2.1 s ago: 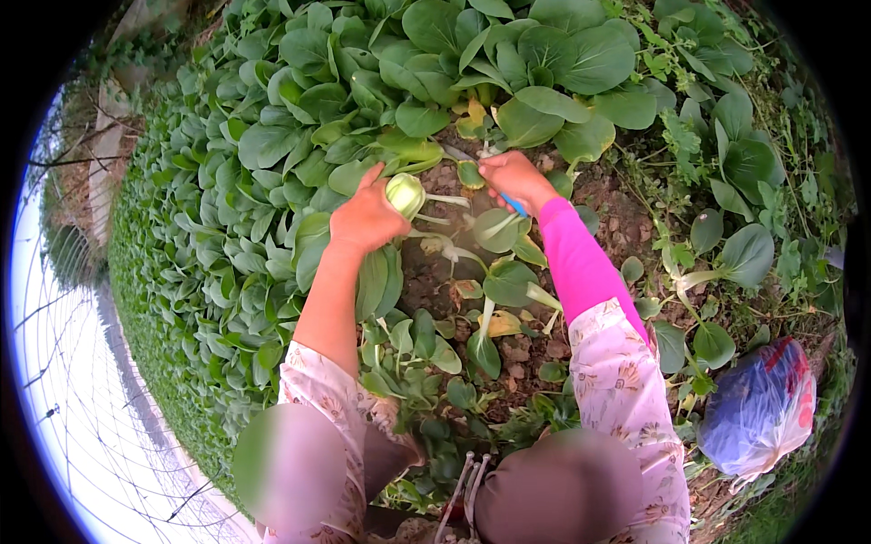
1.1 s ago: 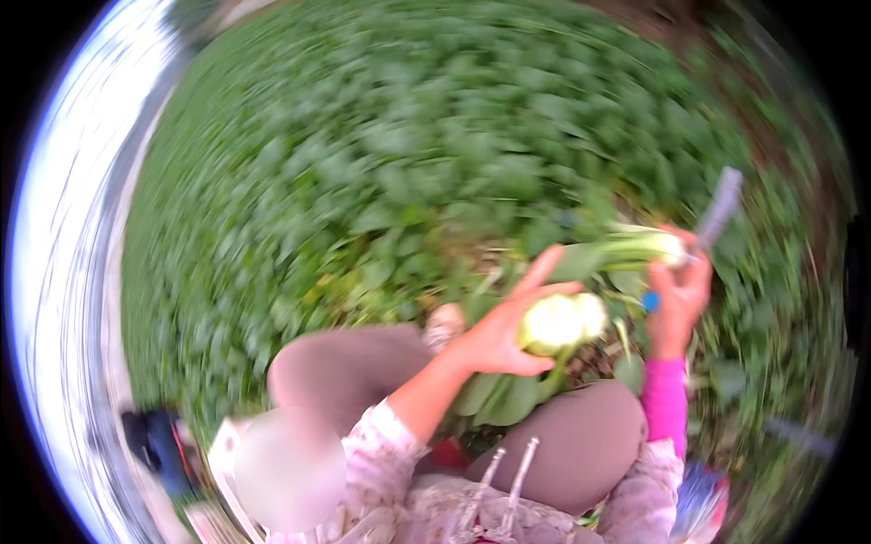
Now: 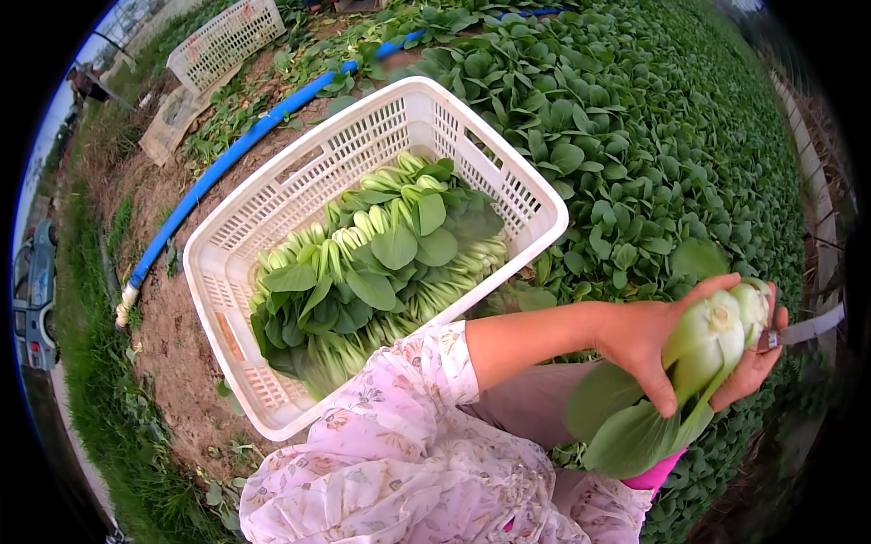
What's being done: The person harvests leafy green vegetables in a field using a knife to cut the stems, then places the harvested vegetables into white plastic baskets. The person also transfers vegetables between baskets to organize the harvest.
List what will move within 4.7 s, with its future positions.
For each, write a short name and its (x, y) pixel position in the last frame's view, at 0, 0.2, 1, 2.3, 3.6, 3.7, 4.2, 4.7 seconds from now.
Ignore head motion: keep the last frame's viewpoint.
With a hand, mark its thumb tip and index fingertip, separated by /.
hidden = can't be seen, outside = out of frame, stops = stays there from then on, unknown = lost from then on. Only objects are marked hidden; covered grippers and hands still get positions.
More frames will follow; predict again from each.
knife with blue handle: (787, 335) (765, 315) (750, 315) (652, 539) (584, 482) hidden hidden hidden
bunch of bok choy: (687, 367) (676, 329) (475, 182) (403, 182) hidden hidden hidden hidden
left hand: (657, 423)/(726, 268) (674, 373)/(726, 283) (458, 144)/(477, 152) (442, 204)/(440, 177) (610, 483)/(610, 488) (606, 475)/(605, 479) (618, 435)/(621, 437) (620, 442)/(624, 439)
right hand: (760, 327)/(770, 305) (737, 304)/(752, 287) (729, 305)/(741, 292) (652, 527)/(656, 530) (583, 485)/(582, 484) (584, 477)/(584, 476) (599, 463)/(599, 462) (602, 442)/(600, 441)

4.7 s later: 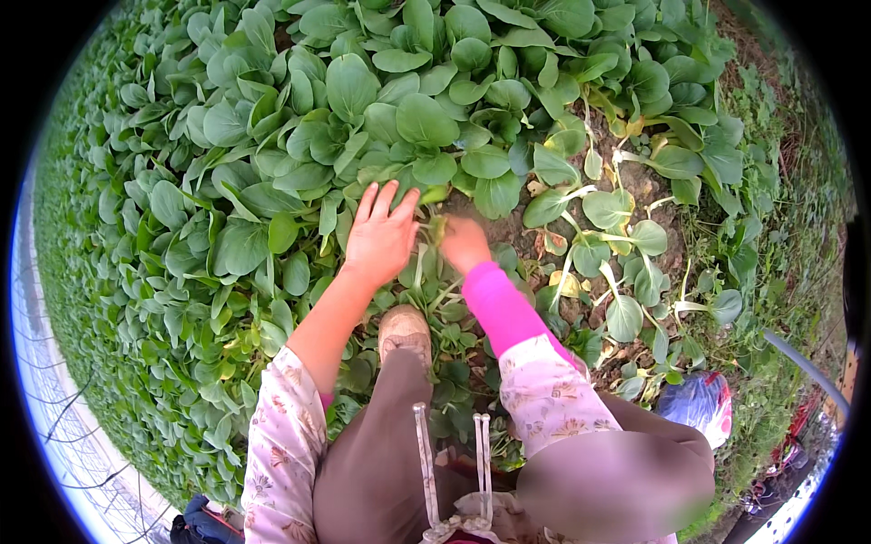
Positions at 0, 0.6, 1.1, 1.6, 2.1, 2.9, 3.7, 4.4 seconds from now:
knife with blue handle: hidden (516, 246) (270, 386) (226, 359) (160, 382) (176, 382) (181, 390) (188, 377)
single bok choy: hidden (461, 281) outside (383, 537) outside hidden hidden hidden
left hand: (415, 226)/(410, 207) (452, 341)/(427, 285) outside (372, 528)/outside outside outside/(231, 541) (324, 511)/(260, 506) (331, 520)/(263, 508)
right hand: (437, 226)/(440, 216) (469, 285)/(509, 244) (271, 407)/(257, 365) (226, 383)/(223, 336) (167, 402)/(159, 363) (182, 401)/(175, 366) (190, 409)/(188, 373) (194, 397)/(186, 356)

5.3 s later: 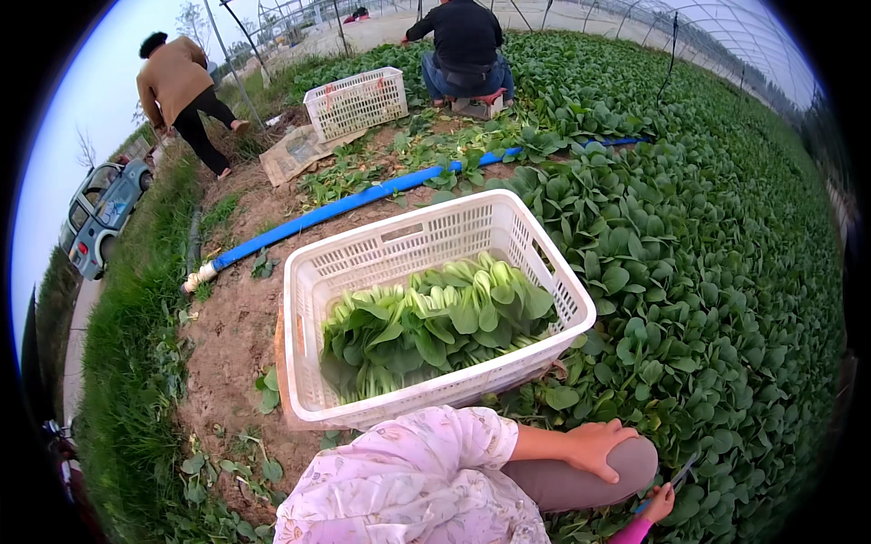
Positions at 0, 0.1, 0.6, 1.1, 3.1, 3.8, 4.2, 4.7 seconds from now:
knife with blue handle: (671, 484) (671, 478) (669, 496) (670, 505) hidden hidden (721, 491) (656, 461)
small stool with red seat: hidden hidden hidden hidden (457, 475) outside outside outside
left hand: (606, 479)/(634, 434) (601, 481)/(630, 433) (538, 431)/(540, 426) (484, 444)/(485, 441) (457, 480)/(456, 472) outside outside outside
right hand: (670, 482)/(669, 483) (668, 478)/(668, 478) (659, 490)/(668, 490) (663, 500)/(672, 498) (736, 530)/(745, 525) (696, 526)/(697, 519) (716, 513)/(720, 500) (677, 474)/(680, 461)

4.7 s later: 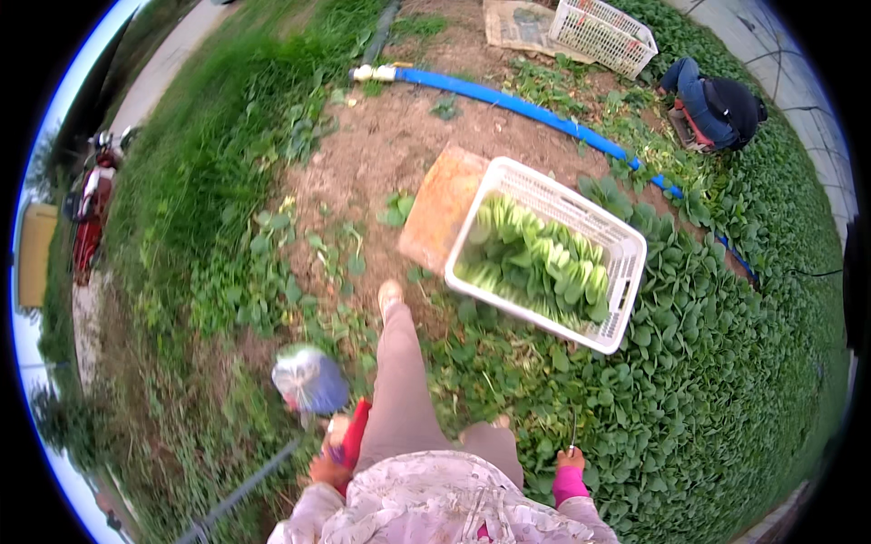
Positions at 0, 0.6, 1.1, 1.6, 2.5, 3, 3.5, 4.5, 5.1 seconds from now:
knife with blue handle: (572, 441) (527, 296) (573, 163) (555, 63) (553, 5) outside outside (629, 9) (626, 23)
small stool with red seat: (347, 435) (286, 285) (346, 145) (382, 29) outside outside outside outside outside
left hand: (363, 460)/(335, 430) (281, 330)/(264, 283) (328, 176)/(316, 146) (370, 58)/(366, 43) outside outside outside outside outside
right hand: (571, 457)/(578, 454) (517, 306)/(530, 303) (550, 161)/(561, 165) (545, 61)/(557, 68) (544, 1)/(552, 7) outside outside (619, 1)/(620, 4) (619, 16)/(622, 23)

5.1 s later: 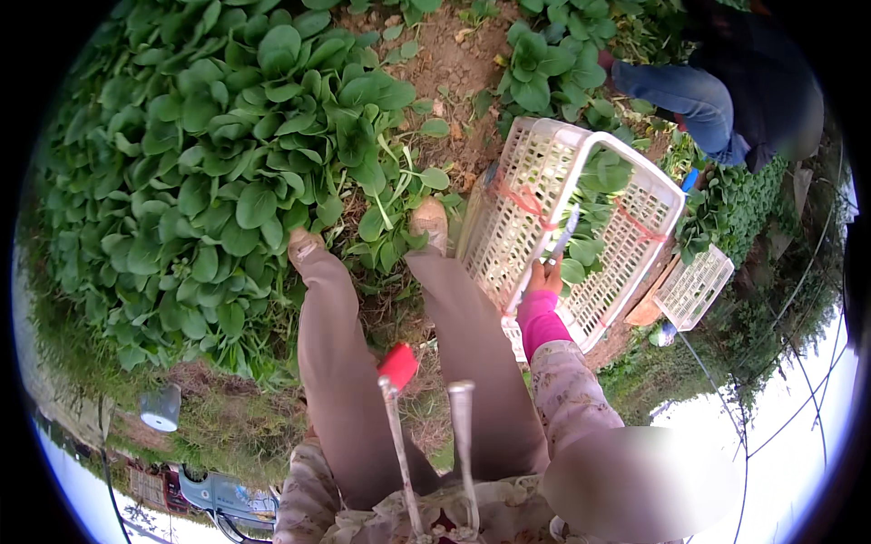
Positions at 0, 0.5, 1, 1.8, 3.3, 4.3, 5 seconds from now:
knife with blue handle: (559, 248) (564, 278) (553, 263) hidden (369, 159) (407, 150) (354, 126)
small stool with red seat: (395, 370) (375, 321) (366, 310) stops
bunch of bok choy: hidden hidden hidden hidden (333, 146) (372, 183) (315, 156)
left hand: (342, 402)/(332, 387) (336, 355)/(330, 344) (307, 315)/(304, 306) (377, 186)/(384, 173) (332, 173)/(325, 153) (381, 194)/(380, 163) (302, 151)/(314, 130)
right hand: (536, 264)/(555, 254) (542, 271)/(559, 262) (530, 261)/(546, 252) (420, 195)/(432, 179) (367, 159)/(363, 163) (410, 169)/(404, 157) (361, 136)/(358, 128)

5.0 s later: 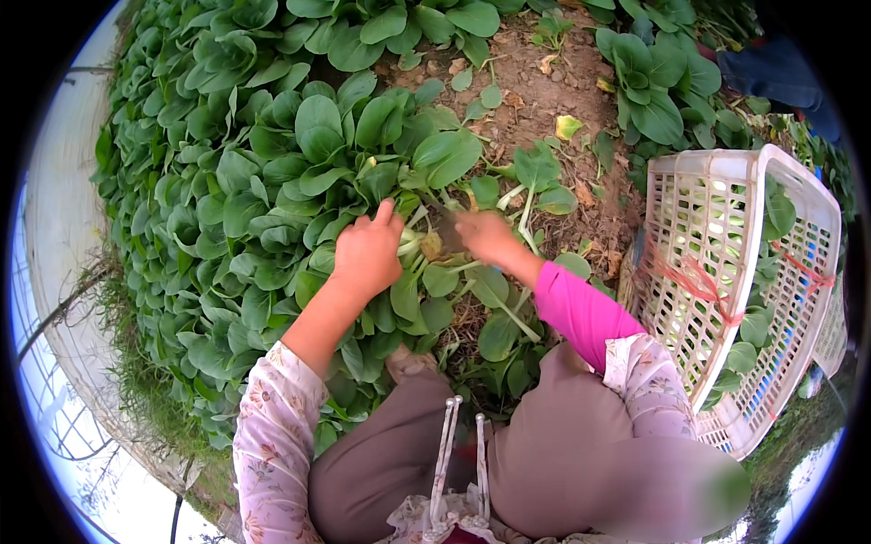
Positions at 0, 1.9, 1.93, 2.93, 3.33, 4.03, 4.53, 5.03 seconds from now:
knife with blue handle: (448, 212) (474, 237) (469, 241) (556, 245) (564, 239) (553, 244) (514, 215) (444, 216)
bunch of bok choy: (400, 258) hidden hidden (484, 357) (460, 334) (471, 326) (440, 264) (408, 291)
left hand: (382, 254)/(393, 225) (412, 335)/(413, 293) (412, 335)/(413, 292) (471, 379)/(491, 325) (477, 348)/(463, 275) (486, 335)/(477, 281) (456, 280)/(440, 209) (392, 301)/(390, 261)
right hand: (459, 224)/(454, 214) (484, 250)/(479, 239) (483, 251)/(478, 241) (537, 285)/(534, 236) (530, 267)/(536, 232) (523, 277)/(524, 236) (519, 243)/(521, 226) (460, 224)/(449, 211)

